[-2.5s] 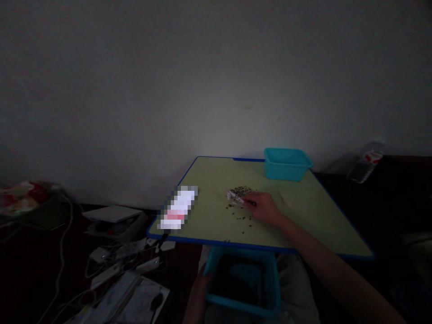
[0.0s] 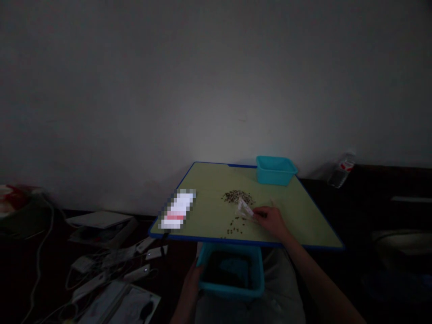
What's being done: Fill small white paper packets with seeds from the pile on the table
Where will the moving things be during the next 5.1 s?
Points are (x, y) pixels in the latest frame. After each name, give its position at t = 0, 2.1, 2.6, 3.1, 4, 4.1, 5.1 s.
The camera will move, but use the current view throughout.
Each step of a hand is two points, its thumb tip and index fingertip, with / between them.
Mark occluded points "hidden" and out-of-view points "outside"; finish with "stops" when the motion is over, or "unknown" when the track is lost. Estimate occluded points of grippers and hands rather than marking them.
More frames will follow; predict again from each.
small white translucent packet: (245, 209) (243, 219) (244, 218) (247, 179) (231, 191) (232, 191) (231, 195)
teal plastic tub with dark seeds: (231, 271) (236, 276) (235, 272) (235, 269) (238, 266) (239, 267) (231, 265)
left hand: (202, 263)/(207, 256) (212, 266)/(218, 268) unknown
right hand: (256, 215)/(252, 213) (255, 227)/(251, 223) (256, 227)/(253, 223) (254, 185)/(253, 183) (240, 194)/(237, 192) (241, 194)/(237, 191) (241, 198)/(237, 196)

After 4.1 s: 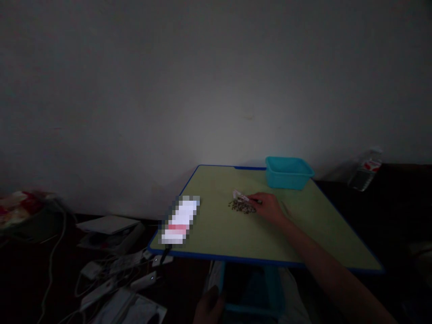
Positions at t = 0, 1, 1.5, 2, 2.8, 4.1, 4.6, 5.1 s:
small white translucent packet: (240, 198) (240, 203) (239, 204) (239, 204) stops
teal plastic tub with dark seeds: (252, 290) (242, 285) stops
left hand: (224, 291)/(222, 299) (218, 291)/(217, 308) stops
right hand: (251, 201)/(246, 198) (251, 206)/(246, 203) (250, 208)/(246, 205) stops

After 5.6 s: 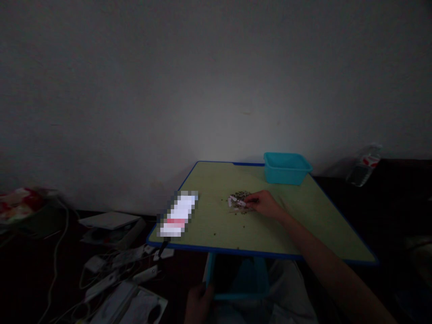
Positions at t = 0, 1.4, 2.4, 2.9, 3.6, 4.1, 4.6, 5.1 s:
small white translucent packet: (236, 202) (234, 207) (234, 208) (235, 208) (235, 206) (234, 208) (227, 211) (212, 227)
left hand: (215, 282)/(214, 298) (214, 281)/(212, 298) (214, 281)/(213, 297) (213, 281)/(212, 298) (214, 281)/(213, 298) (214, 282)/(213, 299) (214, 282)/(213, 300) (206, 291)/(206, 311)
right hand: (248, 205)/(243, 203) (246, 210)/(242, 208) (247, 210)/(242, 208) (246, 206)/(242, 205) (247, 204)/(242, 202) (246, 209)/(242, 208) (238, 212)/(233, 211) (226, 217)/(220, 220)

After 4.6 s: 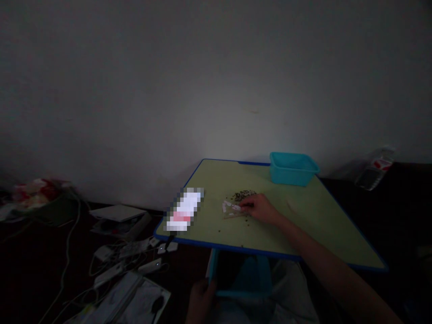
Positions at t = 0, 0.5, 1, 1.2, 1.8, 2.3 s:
small white translucent packet: (232, 209) (217, 224) (240, 203) (256, 202) (243, 214) (233, 232)
teal plastic tub with dark seeds: (242, 274) (236, 279) (242, 284) (245, 284) (240, 281) (239, 282)
left hand: (217, 277)/(215, 295) (210, 285)/(209, 305) (213, 285)/(212, 308) (215, 285)/(214, 305) (210, 280)/(211, 299) (208, 278)/(209, 296)
right hand: (243, 210)/(238, 208) (231, 215)/(224, 217) (253, 204)/(249, 203) (269, 207)/(264, 205) (257, 220)/(252, 219) (247, 237)/(242, 238)

